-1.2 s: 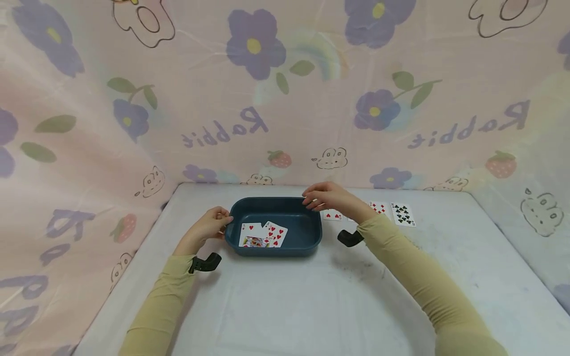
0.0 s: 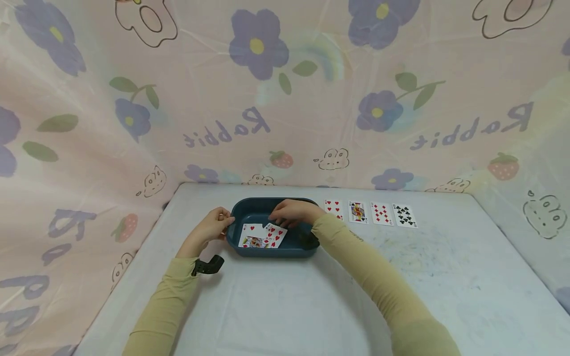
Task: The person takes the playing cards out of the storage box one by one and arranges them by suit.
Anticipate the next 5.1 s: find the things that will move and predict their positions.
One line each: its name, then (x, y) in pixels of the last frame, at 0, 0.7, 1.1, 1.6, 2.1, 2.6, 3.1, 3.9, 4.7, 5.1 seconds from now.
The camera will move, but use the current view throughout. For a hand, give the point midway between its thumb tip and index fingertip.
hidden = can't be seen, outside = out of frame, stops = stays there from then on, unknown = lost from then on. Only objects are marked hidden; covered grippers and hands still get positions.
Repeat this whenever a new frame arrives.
ten of hearts card: (274, 235) (287, 222) (303, 208) (331, 203) (346, 223) (348, 235) (342, 240) stops
right hand: (272, 219) (296, 211) (316, 204) (344, 211) (358, 231) (358, 243) (354, 242) (353, 240) (337, 211) (310, 199)

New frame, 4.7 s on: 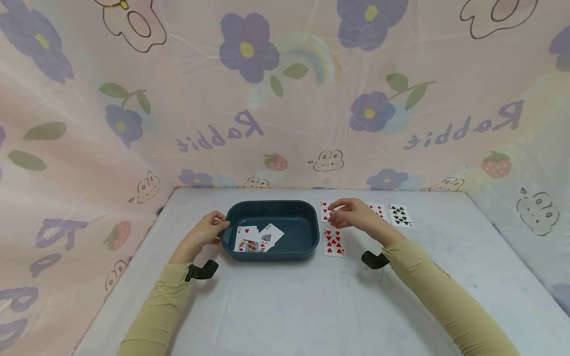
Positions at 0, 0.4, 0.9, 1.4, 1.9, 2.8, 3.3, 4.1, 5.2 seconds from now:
diamonds face card: (251, 246) (251, 246) (251, 246) (251, 246) (251, 246) (258, 234) (273, 216) (325, 200) (390, 216)
right hand: (332, 213) (305, 202) (281, 205) (265, 221) (259, 230) (272, 231) (288, 215) (340, 211) (406, 227)

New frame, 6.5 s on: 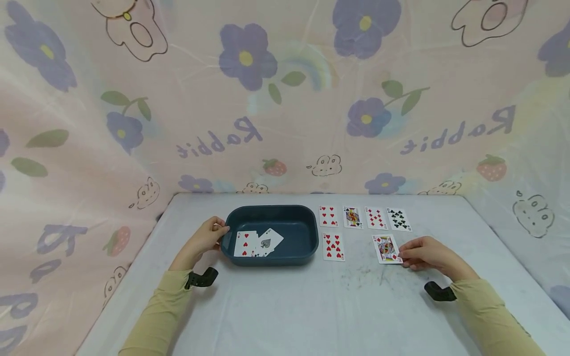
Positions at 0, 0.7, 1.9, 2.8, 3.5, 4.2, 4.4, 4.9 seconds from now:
right hand: (403, 257) (405, 256) (320, 202) (264, 221) (251, 227) stops

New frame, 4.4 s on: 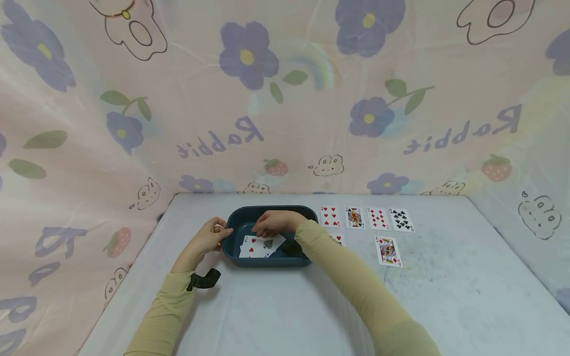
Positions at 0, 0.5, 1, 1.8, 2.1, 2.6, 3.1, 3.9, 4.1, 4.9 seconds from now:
three of hearts card: (251, 248) (249, 249) (253, 244) (277, 215) (294, 210) (324, 209) (342, 241) (345, 282) stops
right hand: (255, 233) (255, 229) (263, 234) (292, 212) (309, 205) (337, 200) (355, 229) (354, 268) stops

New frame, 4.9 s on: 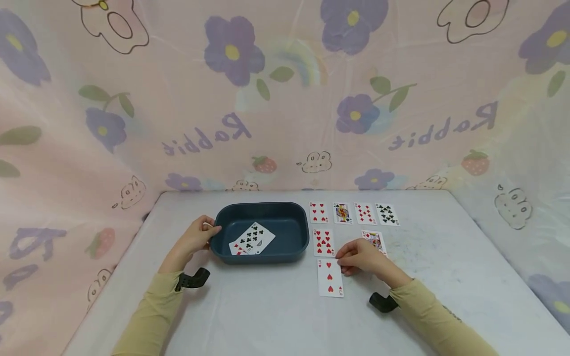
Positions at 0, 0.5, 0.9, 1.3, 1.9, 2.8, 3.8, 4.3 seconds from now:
nine of clubs card: (251, 237) (251, 237) (251, 237) (251, 237) (251, 237) (251, 237) (239, 244) (238, 241)
right hand: (340, 263) (340, 263) (340, 263) (328, 233) (275, 204) (252, 219) (244, 221) (244, 227)

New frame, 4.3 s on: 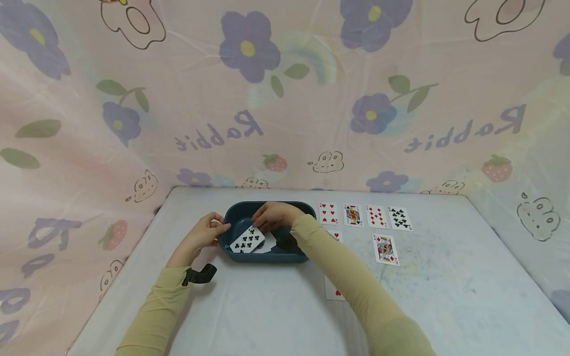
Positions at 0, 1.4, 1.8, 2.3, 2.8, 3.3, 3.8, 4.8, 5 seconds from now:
nine of clubs card: (248, 240) (319, 207) (350, 213) (392, 226) (415, 240) (416, 248) (415, 250) stops
right hand: (254, 225) (332, 217) (363, 226) (406, 238) (430, 251) (433, 258) (434, 261) (436, 262) (436, 252)

